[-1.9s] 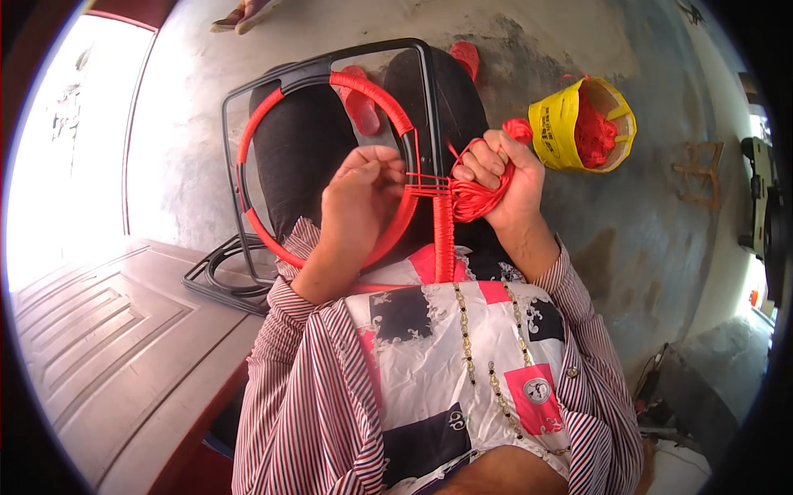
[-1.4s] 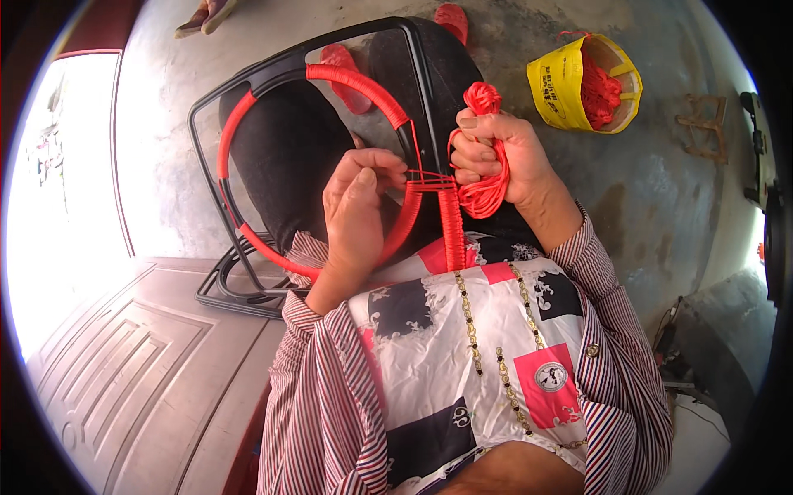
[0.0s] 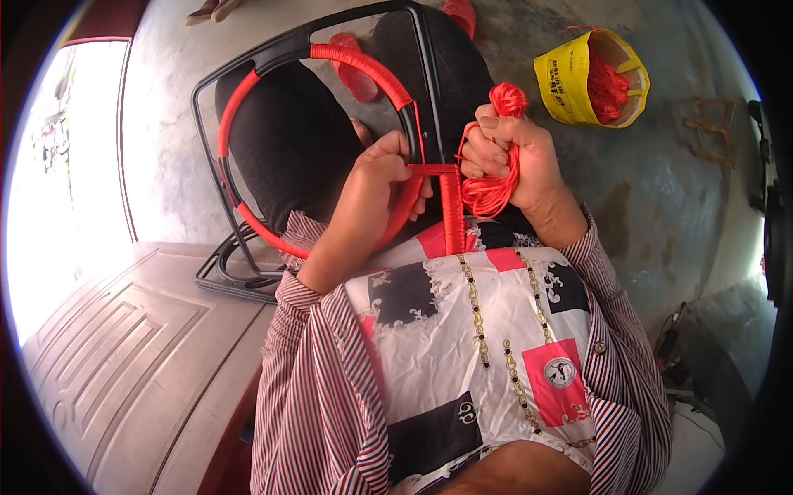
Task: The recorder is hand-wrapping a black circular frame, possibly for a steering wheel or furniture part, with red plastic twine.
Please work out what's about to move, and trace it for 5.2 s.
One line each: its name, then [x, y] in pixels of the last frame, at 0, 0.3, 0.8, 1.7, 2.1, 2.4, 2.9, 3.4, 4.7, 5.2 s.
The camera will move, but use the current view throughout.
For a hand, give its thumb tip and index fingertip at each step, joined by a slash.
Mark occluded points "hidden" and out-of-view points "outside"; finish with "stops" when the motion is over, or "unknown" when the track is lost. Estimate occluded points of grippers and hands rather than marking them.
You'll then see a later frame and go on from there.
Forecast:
bundle of red plastic twine: [498, 156] [497, 158] [500, 160] [470, 72] [340, 104] [406, 116] [712, 180] [516, 138] [425, 127] [556, 120]
left hand: [406, 169]/[421, 161] [405, 167]/[417, 166] [401, 156]/[404, 154] [345, 118]/[366, 100] [383, 153]/[394, 129] [384, 149]/[399, 126] [381, 134]/[395, 109] [405, 155]/[402, 154] [359, 123]/[365, 119] [349, 121]/[358, 111]
right hand: [488, 124]/[514, 142] [486, 124]/[512, 147] [486, 135]/[506, 150] [480, 76]/[462, 51] [448, 116]/[452, 93] [455, 130]/[454, 111] [728, 176]/[723, 149] [489, 131]/[485, 97] [453, 103]/[446, 56] [563, 73]/[568, 85]

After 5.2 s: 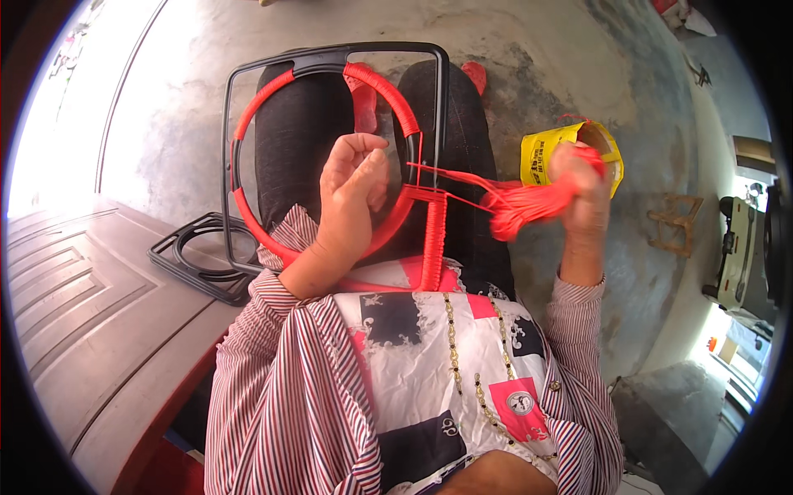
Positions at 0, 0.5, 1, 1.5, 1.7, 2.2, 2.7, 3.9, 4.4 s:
bundle of red plastic twine: [543, 198] [529, 206] [506, 227] [501, 256] [523, 214] [420, 128] [441, 164] [617, 205] [471, 236]
left hand: [375, 150]/[383, 143] [392, 167]/[416, 149] [397, 195]/[401, 194] [395, 193]/[410, 186] [397, 188]/[410, 180] [387, 183]/[397, 152] [393, 190]/[410, 175] [396, 169]/[405, 180] [382, 145]/[421, 157]
right hand: [561, 162]/[561, 172] [529, 173]/[513, 154] [491, 200]/[502, 214] [482, 243]/[497, 251] [506, 191]/[513, 190] [454, 164]/[469, 142] [481, 187]/[481, 167] [626, 191]/[623, 185] [447, 234]/[441, 198]

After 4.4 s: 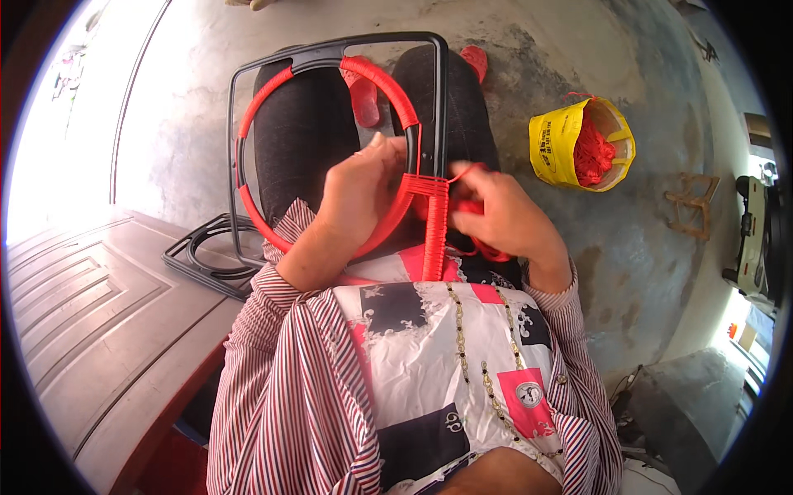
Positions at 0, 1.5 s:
bundle of red plastic twine: [477, 223] [512, 194]
left hand: [379, 134]/[420, 144] [393, 163]/[423, 163]
right hand: [452, 222]/[445, 186] [492, 178]/[491, 183]

